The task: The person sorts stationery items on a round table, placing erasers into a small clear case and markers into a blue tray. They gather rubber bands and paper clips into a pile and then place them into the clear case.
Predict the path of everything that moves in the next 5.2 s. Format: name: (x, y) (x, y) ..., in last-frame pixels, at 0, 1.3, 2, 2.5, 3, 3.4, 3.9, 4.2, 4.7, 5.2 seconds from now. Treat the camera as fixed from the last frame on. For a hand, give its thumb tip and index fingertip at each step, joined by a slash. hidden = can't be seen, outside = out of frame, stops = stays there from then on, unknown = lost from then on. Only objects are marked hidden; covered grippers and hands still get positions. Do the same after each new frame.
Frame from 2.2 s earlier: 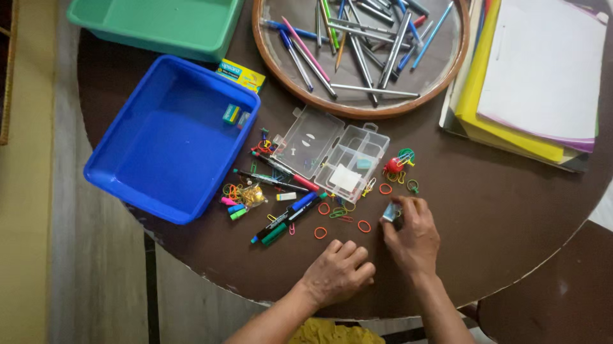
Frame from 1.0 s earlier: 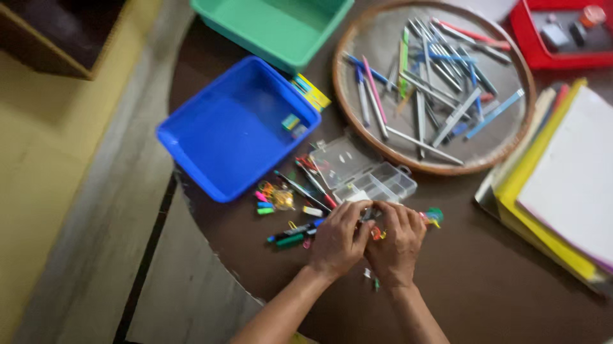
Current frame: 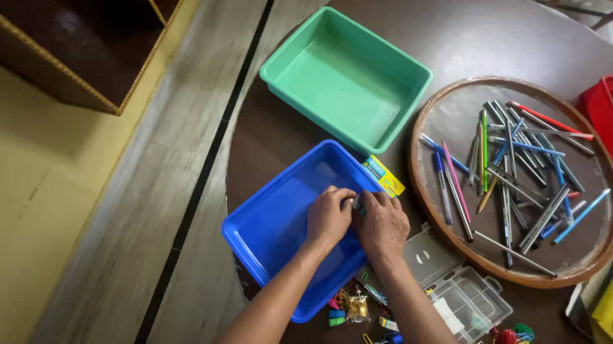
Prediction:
left hand: (350, 200)/(352, 197) outside outside (552, 341)/(567, 315) (513, 330)/(535, 301) outside/(531, 306) (503, 337)/(522, 305) (504, 340)/(519, 305) (507, 340)/(522, 305) outside/(524, 314)
right hand: (355, 212)/(363, 194) outside outside (567, 335)/(564, 326) (542, 323)/(537, 305) (535, 332)/(529, 307) (532, 337)/(522, 309) (524, 331)/(519, 306) (518, 331)/(516, 307) outside/(508, 321)

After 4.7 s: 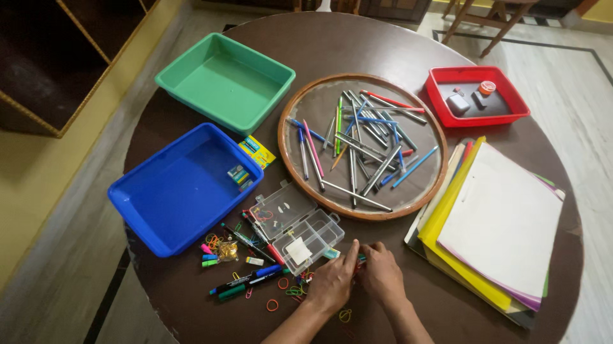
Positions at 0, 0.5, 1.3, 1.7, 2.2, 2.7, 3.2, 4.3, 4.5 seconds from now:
clear plastic compartment case: (295, 226) (295, 226) (295, 226) (295, 226) (295, 226) (295, 226) (295, 226) (355, 235) (374, 223)
left hand: (346, 272)/(353, 239) (340, 278)/(353, 245) (333, 276)/(346, 247) (333, 280)/(345, 255) (330, 284)/(340, 263) (330, 280)/(333, 274) (306, 263)/(312, 243) (340, 282)/(343, 276) (340, 254)/(343, 251)
right hand: (359, 266)/(360, 247) (356, 279)/(355, 261) (343, 285)/(344, 256) (344, 274)/(346, 260) (341, 280)/(346, 261) (344, 271)/(355, 252) (325, 262)/(339, 246) (354, 261)/(364, 257) (353, 257)/(369, 252)

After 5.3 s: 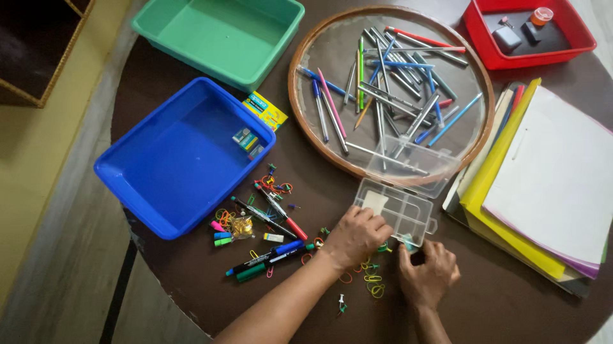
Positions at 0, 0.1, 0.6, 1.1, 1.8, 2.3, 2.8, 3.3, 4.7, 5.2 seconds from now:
teal pencil sharpener: (407, 243) (408, 246) (417, 268) (399, 269) (293, 204) (207, 148) (212, 118) (196, 117) (203, 119) (203, 119)
white and yellow pencil sharpener: (273, 237) (273, 237) (273, 237) (273, 237) (273, 237) (273, 237) (273, 237) (273, 237) (226, 140) (233, 121)
left hand: (380, 234)/(380, 234) (381, 235)/(380, 236) (386, 247)/(376, 237) (373, 256)/(375, 236) (295, 204)/(296, 191) (213, 154)/(213, 138) (221, 129)/(212, 120) (222, 134)/(216, 127) (214, 134)/(214, 131) (214, 108)/(216, 109)
right hand: (402, 248)/(419, 241) (402, 251)/(419, 246) (408, 267)/(422, 261) (392, 269)/(401, 255) (300, 216)/(301, 194) (222, 163)/(222, 143) (224, 139)/(229, 131) (252, 142)/(251, 136) (203, 147)/(215, 128) (213, 126)/(223, 109)

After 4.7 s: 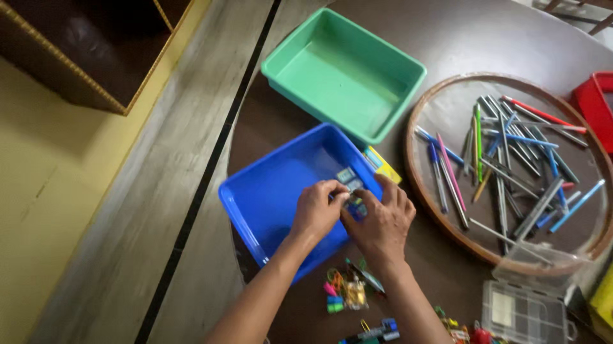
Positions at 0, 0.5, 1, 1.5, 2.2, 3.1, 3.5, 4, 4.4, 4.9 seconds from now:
blue plastic tray: (303, 199) (303, 199) (303, 199) (303, 199) (303, 199) (285, 185) stops
white and yellow pencil sharpener: (345, 196) (334, 170) (345, 174) (320, 152) stops
black marker with red cap: (395, 282) (395, 282) (395, 282) (395, 282) (395, 282) (395, 282) (385, 274) (412, 292) (401, 226) (404, 200)
thin black marker with green tip: (367, 277) (367, 277) (367, 277) (367, 277) (367, 277) (367, 277) (379, 278) (401, 287) (384, 230) (383, 225)
pile of colourful rubber bands and paper clips: (431, 343) (431, 343) (431, 343) (431, 343) (412, 335) (450, 341) stops
left hand: (347, 194)/(345, 190) (331, 158)/(330, 158) (356, 170)/(350, 165) (455, 315)/(448, 306) (355, 295)/(359, 285) (288, 243)/(296, 231) (370, 278)/(375, 260) (369, 281)/(381, 272) (378, 234)/(379, 224) (401, 235)/(400, 203)
right hand: (342, 210)/(355, 191) (331, 178)/(342, 162) (383, 196)/(390, 188) (469, 317)/(471, 314) (428, 333)/(434, 313) (349, 298)/(346, 282) (391, 292)/(392, 272) (426, 306)/(434, 286) (446, 301)/(457, 280) (439, 270)/(463, 258)

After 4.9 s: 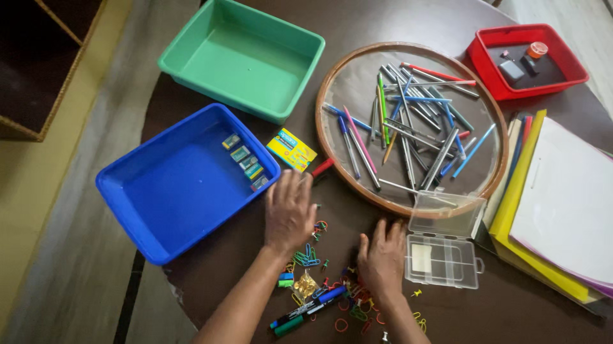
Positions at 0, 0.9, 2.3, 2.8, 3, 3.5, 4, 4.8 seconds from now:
black marker with blue cap: (308, 307) (308, 307) (328, 308) (323, 320) (321, 325) (316, 336) stops
pile of colourful rubber bands and paper clips: (352, 294) (352, 294) (330, 283) (330, 290) (330, 295) (343, 304) (345, 307) (340, 297)
left hand: (314, 207)/(306, 176) (346, 229)/(348, 195) (335, 264)/(325, 240) stops
right hand: (364, 235)/(385, 219) (350, 227)/(357, 194) (339, 263)/(347, 237) (342, 266)/(348, 241) (342, 263)/(348, 239) (381, 286)/(387, 269) (410, 293)/(418, 279) (377, 282)/(383, 267)

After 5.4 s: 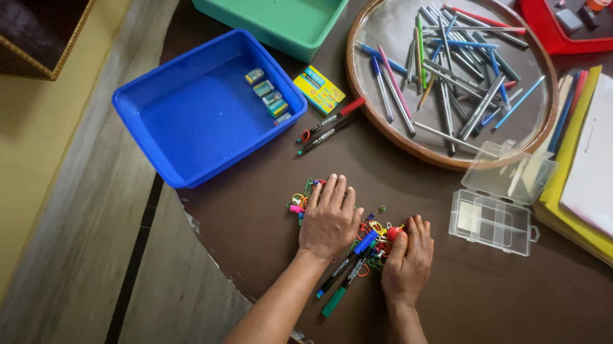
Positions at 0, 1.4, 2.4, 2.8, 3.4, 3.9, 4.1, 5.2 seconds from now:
black marker with blue cap: (347, 264) (347, 264) (347, 264) (347, 264) (347, 264) (340, 229) (338, 217) hidden
small red ball: (395, 233) (395, 235) (394, 234) (391, 233) (370, 229) (361, 217) (363, 219) (355, 209)
pile of colourful rubber bands and paper clips: (369, 237) (370, 237) (369, 233) (360, 229) (340, 212) (327, 202) (325, 202) (340, 209)
left hand: (359, 210)/(349, 187) (361, 213)/(350, 190) (360, 213)/(349, 188) (356, 221)/(354, 190) (353, 244)/(362, 214) (339, 249)/(359, 229) (335, 243)/(361, 219) (324, 201)/(336, 180)
right hand: (404, 233)/(411, 218) (401, 235)/(412, 221) (399, 234)/(411, 221) (393, 229)/(408, 219) (378, 238)/(391, 224) (361, 237)/(381, 220) (358, 231)/(378, 215) (354, 212)/(369, 198)

